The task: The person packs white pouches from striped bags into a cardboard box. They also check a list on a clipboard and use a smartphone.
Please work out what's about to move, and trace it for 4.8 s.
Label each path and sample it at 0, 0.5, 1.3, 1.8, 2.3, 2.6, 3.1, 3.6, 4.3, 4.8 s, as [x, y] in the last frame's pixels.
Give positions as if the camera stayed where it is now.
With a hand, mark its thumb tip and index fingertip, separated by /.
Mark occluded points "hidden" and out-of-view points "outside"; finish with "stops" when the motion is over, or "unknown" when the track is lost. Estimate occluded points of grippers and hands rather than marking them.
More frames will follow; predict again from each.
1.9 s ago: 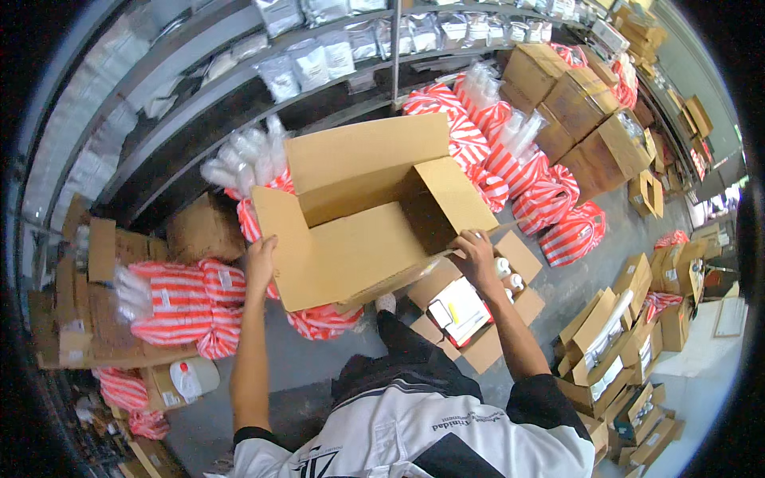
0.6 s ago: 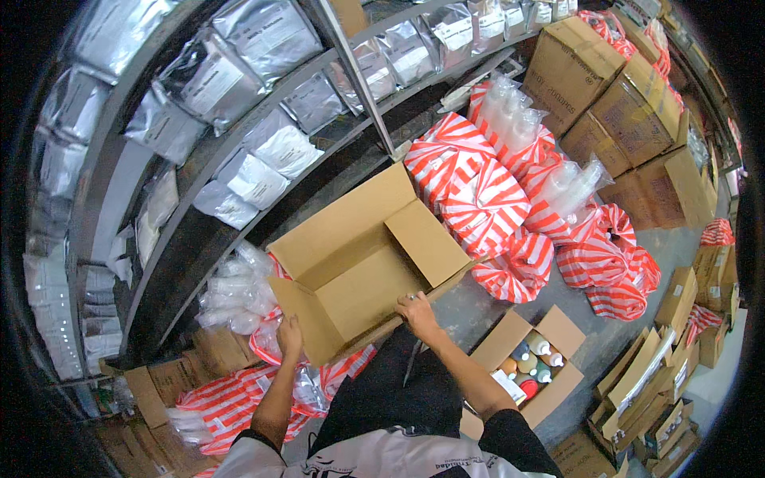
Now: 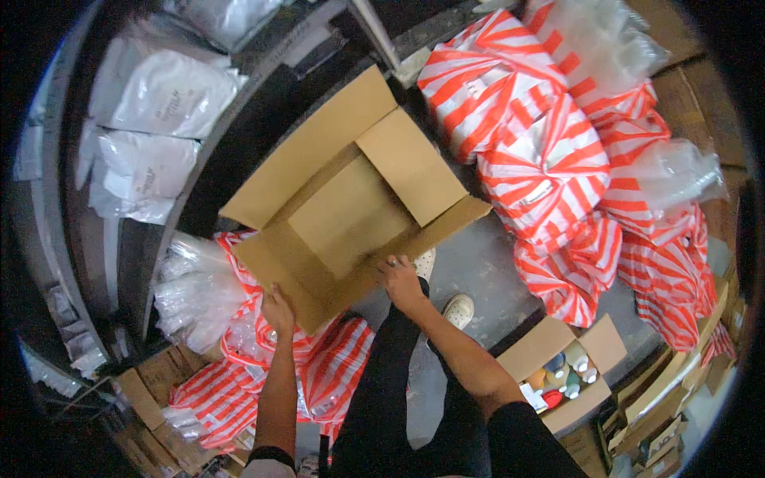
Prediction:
large open cardboard box: [349, 209] [337, 204] [319, 188] [323, 189] [330, 178] [331, 180] [342, 178] [351, 165] stops
smartphone: [487, 412] [487, 412] [487, 412] [487, 412] [487, 412] [487, 412] [487, 412] [487, 412] [480, 417] [548, 321]
left hand: [274, 285]/[273, 286] [265, 266]/[264, 268] [246, 263]/[234, 264] [329, 228]/[324, 221] [372, 158]/[371, 162] [407, 129]/[401, 129] [389, 144]/[360, 148] [494, 155]/[487, 147] [491, 150]/[489, 143] [496, 173]/[505, 154]
right hand: [382, 280]/[379, 277] [407, 251]/[398, 244] [391, 223]/[382, 216] [409, 214]/[398, 204] [423, 216]/[416, 207] [414, 218]/[407, 204] [470, 247]/[489, 219] [511, 316]/[529, 305] [496, 427]/[498, 437] [544, 317]/[562, 314]

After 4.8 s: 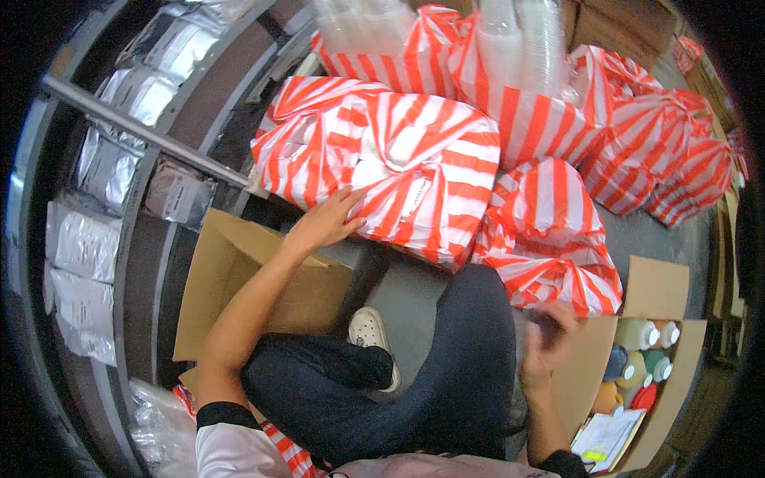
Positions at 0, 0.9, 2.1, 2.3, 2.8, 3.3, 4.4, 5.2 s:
white Cookies N' Cream pouch: hidden [294, 166] [308, 169] [306, 170] [291, 176] [266, 174] [284, 304] [299, 271]
left hand: [358, 215]/[357, 191] [289, 210]/[283, 192] [292, 146]/[279, 154] [286, 147]/[272, 156] [270, 155]/[273, 158] [220, 167]/[226, 160] [270, 296]/[277, 303] [313, 270]/[293, 253]
right hand: [524, 328]/[549, 303] [382, 233]/[388, 195] [389, 238]/[390, 199] [384, 237]/[387, 198] [386, 236]/[388, 195] [357, 229]/[364, 212] [306, 312]/[300, 294] [320, 313]/[306, 299]

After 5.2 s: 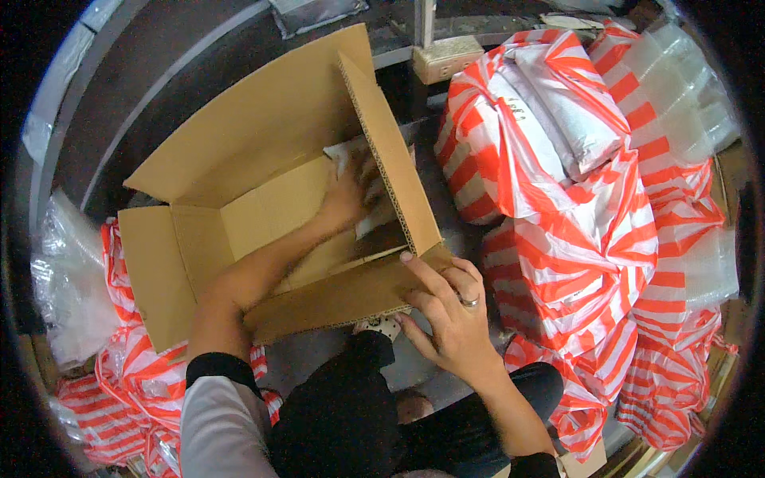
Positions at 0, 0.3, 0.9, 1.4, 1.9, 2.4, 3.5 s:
large open cardboard box: [293, 209] [279, 201] [274, 187] [273, 203] [298, 308] [298, 308] [276, 221]
white Cookies N' Cream pouch: [362, 185] [332, 182] hidden hidden hidden hidden hidden
white Cookies N' Cream pouch: [576, 117] [576, 117] [576, 117] [573, 122] [715, 251] hidden [309, 206]
left hand: [377, 197]/[371, 160] [369, 207]/[371, 182] [534, 93]/[522, 98] [550, 88]/[538, 113] [551, 95]/[523, 88] unknown
right hand: [407, 317]/[415, 298] [401, 316]/[407, 289] [366, 293]/[379, 260] [383, 312]/[394, 276] [607, 247]/[567, 191] [427, 362]/[433, 72] [415, 355]/[417, 320]

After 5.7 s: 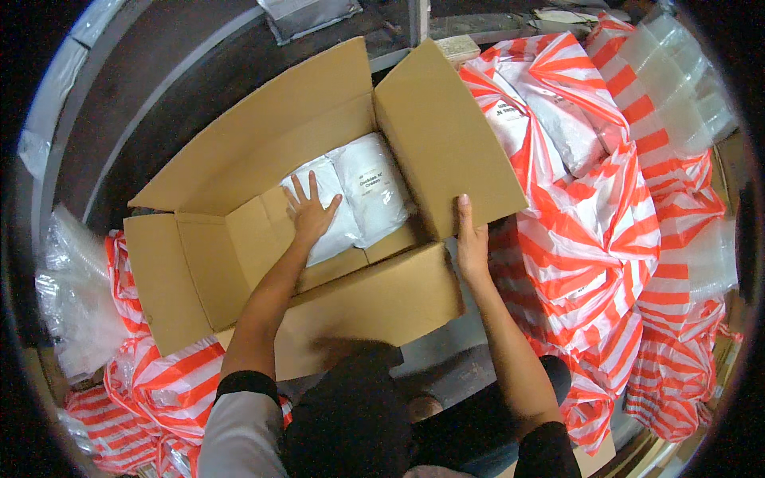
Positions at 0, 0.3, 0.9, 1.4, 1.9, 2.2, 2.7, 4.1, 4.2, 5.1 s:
large open cardboard box: [323, 215] [313, 215] [300, 227] stops
white Cookies N' Cream pouch: [516, 131] [516, 131] [515, 143] [492, 113] [499, 126] [490, 116] [492, 115] [284, 146] [238, 219] [275, 243]
left hand: [341, 198]/[310, 172] [343, 213]/[329, 189] [524, 116]/[510, 125] [484, 81]/[463, 63] [492, 86]/[469, 80] [481, 83]/[465, 65] [492, 80]/[470, 68] [178, 126]/[157, 91] [185, 186]/[167, 157] [285, 226]/[275, 199]
right hand: [464, 196]/[460, 192] [449, 226]/[442, 223] unknown

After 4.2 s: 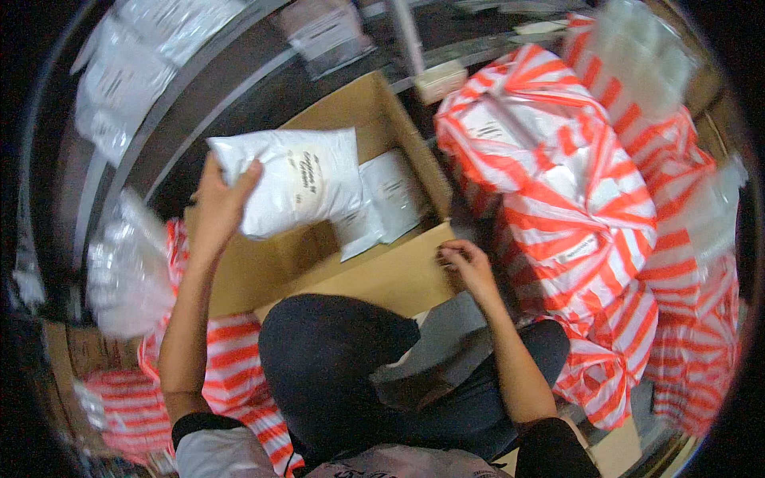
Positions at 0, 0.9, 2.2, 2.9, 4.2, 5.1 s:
white Cookies N' Cream pouch: [293, 179] [314, 238] [318, 227] stops
white Cookies N' Cream pouch: [490, 129] [490, 129] [490, 129] [488, 93] [275, 256] [291, 245]
left hand: [257, 163]/[242, 148] [323, 227]/[315, 205] [498, 124]/[490, 138] [492, 77]/[490, 76] [261, 256]/[268, 251] [312, 239]/[287, 224]
right hand: [446, 254]/[442, 249] [455, 268]/[454, 261] [431, 273]/[439, 251] [446, 253]/[456, 231] outside [515, 271]/[479, 258]

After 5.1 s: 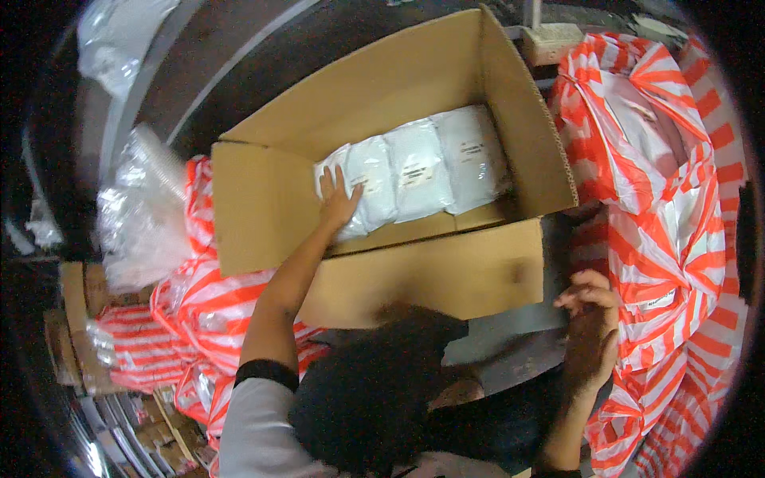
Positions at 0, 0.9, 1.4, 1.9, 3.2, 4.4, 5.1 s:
left hand: [362, 187]/[335, 166] [438, 170]/[431, 170] [438, 164]/[426, 161] [423, 155]/[408, 160] [406, 188]/[390, 185] [391, 158]/[382, 128] [352, 209]/[340, 204]
right hand: [621, 337]/[580, 294] [577, 380]/[574, 340] [595, 400]/[595, 362] [597, 389]/[594, 353] [588, 380]/[588, 337] [595, 373]/[594, 333] [592, 364]/[593, 329]

